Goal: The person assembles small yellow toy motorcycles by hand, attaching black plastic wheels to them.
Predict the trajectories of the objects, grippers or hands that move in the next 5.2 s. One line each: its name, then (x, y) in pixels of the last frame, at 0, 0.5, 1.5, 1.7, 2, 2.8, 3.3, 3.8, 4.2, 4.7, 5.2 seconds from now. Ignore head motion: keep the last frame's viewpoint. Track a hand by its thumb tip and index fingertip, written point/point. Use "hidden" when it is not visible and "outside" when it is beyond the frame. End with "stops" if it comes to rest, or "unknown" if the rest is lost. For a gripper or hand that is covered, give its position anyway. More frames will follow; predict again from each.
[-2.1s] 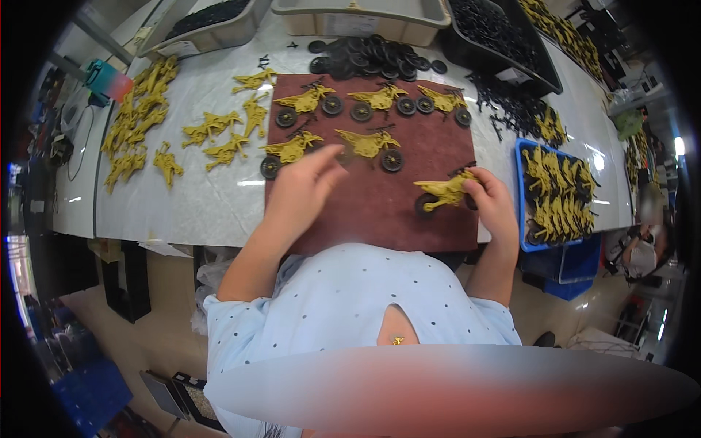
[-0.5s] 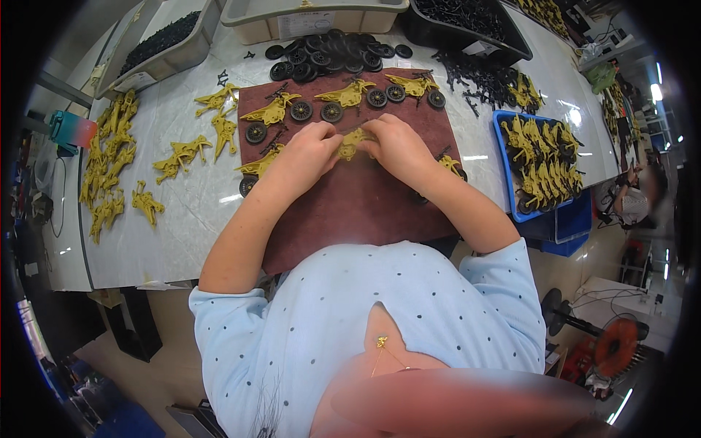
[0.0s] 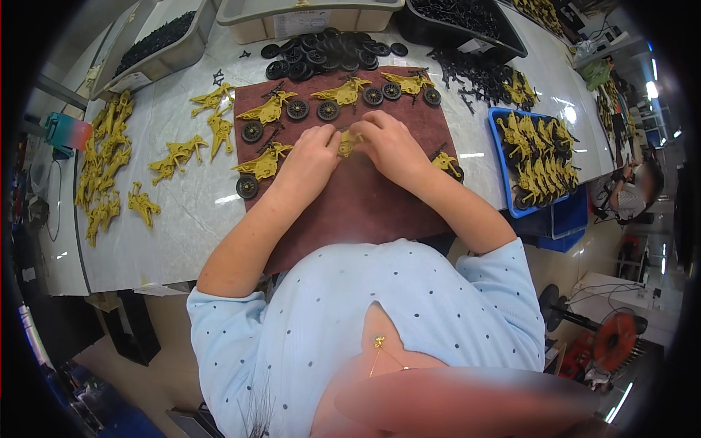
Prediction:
yellow toy motorcycle: (347, 145) (349, 142) (356, 140) (361, 139) (364, 136) (374, 169) (378, 175) (374, 166) (373, 164) (366, 167) (372, 161)
yellow plastic motorcycle body half: (346, 142) (347, 141) (351, 140) (354, 140) (358, 137) (369, 168) (379, 172) (378, 164) (378, 161) (371, 165) (376, 160)
left hand: (335, 161)/(340, 133) (344, 153)/(343, 138) (346, 158)/(344, 142) (348, 158)/(346, 146) (348, 158)/(343, 156) (362, 180)/(368, 159) (361, 183)/(375, 158) (362, 181)/(353, 119) (353, 167)/(354, 143) (351, 167)/(355, 151) (351, 162)/(353, 171)
right hand: (361, 149)/(356, 128) (360, 146)/(353, 134) (361, 152)/(366, 143) (363, 154)/(371, 148) (361, 154)/(369, 147) (376, 178)/(379, 153) (387, 176)/(383, 153) (395, 173)/(390, 161) (406, 166)/(408, 127) (378, 180)/(385, 157) (393, 155)/(383, 149)

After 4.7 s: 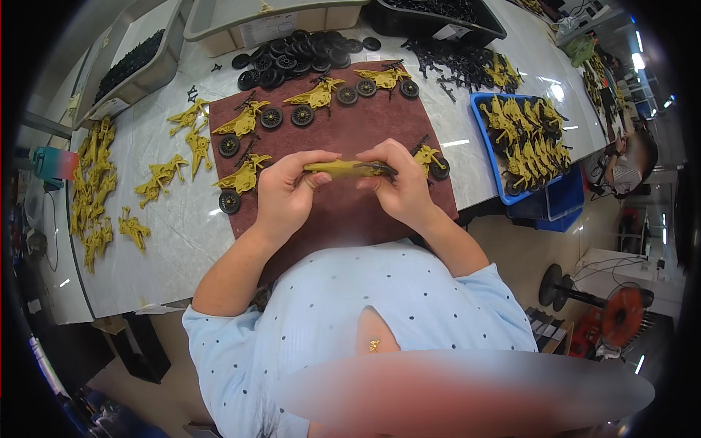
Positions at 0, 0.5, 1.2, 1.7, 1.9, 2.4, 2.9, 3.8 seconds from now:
yellow toy motorcycle: (345, 169) (351, 162) (394, 157) stops
yellow toy motorcycle: (243, 176) (243, 176) (243, 176) (243, 176) (243, 176) (252, 175) (256, 173) (257, 179)
yellow plastic motorcycle body half: (345, 169) (351, 162) (394, 157) hidden hidden hidden hidden hidden
yellow plastic motorcycle body half: (198, 148) (198, 148) (196, 138) (175, 151) (241, 166) (248, 173) (251, 171) (250, 180)
left hand: (328, 172)/(331, 155) (328, 166)/(332, 175) (212, 149)/(196, 146) (189, 173)/(174, 160) (233, 188)/(226, 162) (244, 194)/(242, 165) (252, 192)/(245, 169) (260, 194)/(250, 175)
right hand: (358, 181)/(363, 157) (371, 154)/(362, 149) (409, 139)/(423, 112) (332, 135)/(335, 110) (285, 149)/(289, 125) (271, 170)/(276, 149) (272, 172)/(272, 148) (274, 186)/(262, 166)

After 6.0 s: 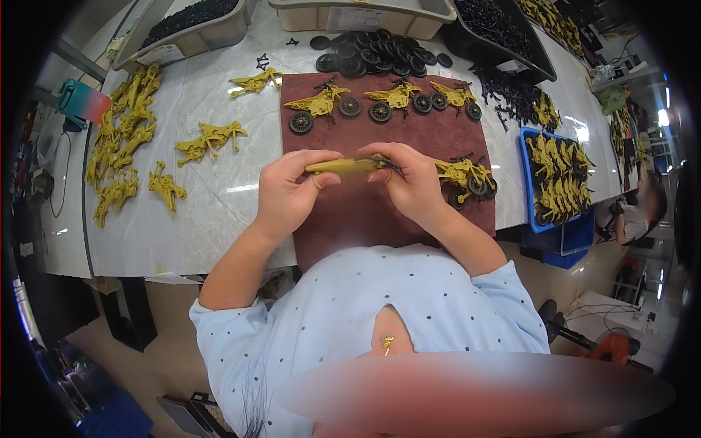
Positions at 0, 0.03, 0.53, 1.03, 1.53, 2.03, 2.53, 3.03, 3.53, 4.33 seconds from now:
yellow toy motorcycle: (348, 168) (348, 167) (361, 159) (359, 170) (356, 177) (358, 172) (387, 199) stops
yellow plastic motorcycle body half: (348, 168) (348, 167) (361, 159) (359, 170) (356, 177) (358, 172) (387, 199) hidden hidden hidden
yellow plastic motorcycle body half: (220, 134) (220, 134) (220, 134) (220, 134) (220, 134) (220, 134) (225, 136) (302, 108) (324, 101) (324, 103)
left hand: (337, 177)/(335, 155) (337, 176)/(335, 154) (328, 188)/(325, 127) (336, 185)/(340, 158) (332, 181)/(333, 165) (332, 195)/(327, 151) (223, 148)/(225, 120) (292, 127)/(291, 96) (318, 117)/(316, 91) (323, 119)/(318, 99)
right hand: (375, 173)/(363, 149) (375, 171)/(364, 148) (386, 150)/(370, 151) (383, 150)/(366, 169) (376, 155)/(364, 177) (381, 158)/(375, 172) (404, 174)/(411, 153) (332, 104)/(331, 92) (331, 92)/(341, 78) (335, 94)/(334, 81)

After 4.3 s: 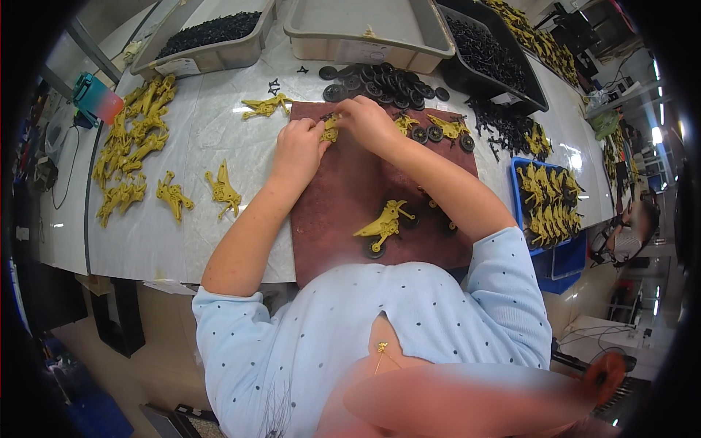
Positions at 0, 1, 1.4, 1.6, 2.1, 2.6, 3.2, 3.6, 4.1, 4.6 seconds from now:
yellow toy motorcycle: (331, 131) (331, 133) (345, 131) (363, 150) (377, 177) (376, 184) (371, 178) (380, 183) (376, 186) (381, 194)
yellow plastic motorcycle body half: (330, 130) (330, 134) (344, 132) (363, 151) (377, 178) (374, 186) (369, 180) (382, 184) (380, 187) (386, 196)
left hand: (327, 146)/(323, 126) (327, 140)/(325, 128) (332, 147)/(334, 131) (346, 167)/(350, 144) (357, 191)/(368, 163) (365, 201)/(371, 173) (365, 201)/(367, 155) (352, 171)/(362, 156) (363, 196)/(363, 172) (354, 198)/(368, 178)
right hand: (339, 123)/(340, 110) (346, 132)/(336, 124) (366, 146)/(358, 97) (373, 164)/(365, 122) (377, 186)/(380, 159) (375, 198)/(379, 166) (384, 192)/(390, 173) (407, 191)/(417, 174) (380, 205)/(393, 173) (384, 206)/(400, 178)

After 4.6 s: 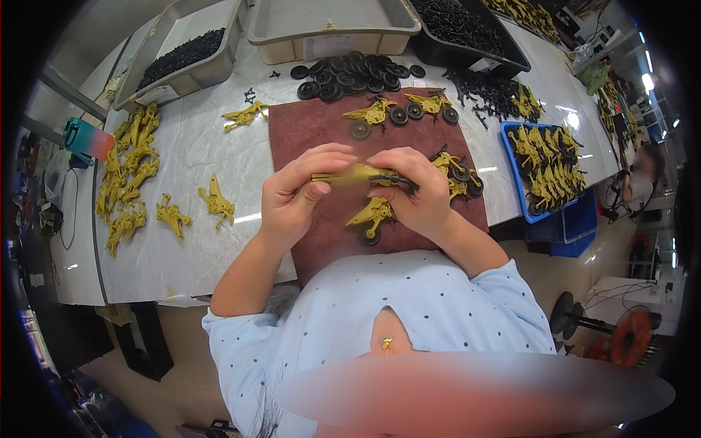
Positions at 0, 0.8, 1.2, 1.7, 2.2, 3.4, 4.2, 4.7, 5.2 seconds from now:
yellow toy motorcycle: (354, 176) (354, 177) (348, 171) (361, 179) (357, 175) (369, 191) (370, 189) (378, 190) (384, 189)
yellow plastic motorcycle body half: (354, 176) (355, 177) (348, 170) (362, 179) (359, 174) (371, 191) (371, 188) (377, 190) (383, 189)
left hand: (330, 185)/(343, 164) (340, 186)/(342, 165) (328, 164)/(330, 156) (342, 201)/(348, 166) (338, 194)/(336, 167) (363, 202)/(364, 178) (361, 206)/(356, 175) (367, 210)/(362, 192) (361, 218)/(359, 186)
right hand: (368, 190)/(376, 159) (362, 194)/(374, 163) (358, 182)/(363, 157) (388, 153)/(363, 172) (383, 216)/(389, 161) (373, 204)/(375, 175) (381, 194)/(383, 170) (377, 205)/(382, 177) (391, 200)/(398, 173)

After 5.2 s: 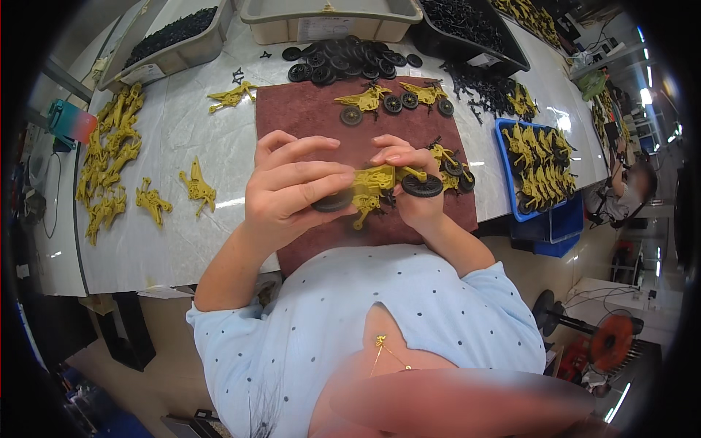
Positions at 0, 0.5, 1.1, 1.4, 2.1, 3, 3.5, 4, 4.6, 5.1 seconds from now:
yellow toy motorcycle: (366, 100) (366, 100) (366, 100) (366, 100) (371, 100) (356, 113) (340, 128) (341, 128) (340, 130) (341, 119)
yellow plastic motorcycle body half: (198, 187) (198, 187) (209, 195) (308, 127) (371, 98) (358, 108) (340, 124) (341, 124) (341, 127) (342, 116)
left hand: (349, 210)/(349, 176) (324, 201)/(326, 154) (208, 169)/(195, 158) (289, 107)/(288, 89) (362, 114)/(358, 92) (347, 126)/(343, 110) (333, 144)/(326, 123) (336, 142)/(329, 125) (333, 146)/(327, 124) (333, 134)/(332, 115)
right hand: (381, 192)/(391, 164) (384, 178)/(380, 158) (417, 183)/(387, 181) (382, 133)/(371, 110) (373, 98)/(378, 83) (362, 112)/(366, 94) (352, 127)/(350, 108) (355, 127)/(353, 109) (352, 135)/(343, 112) (354, 135)/(341, 110)

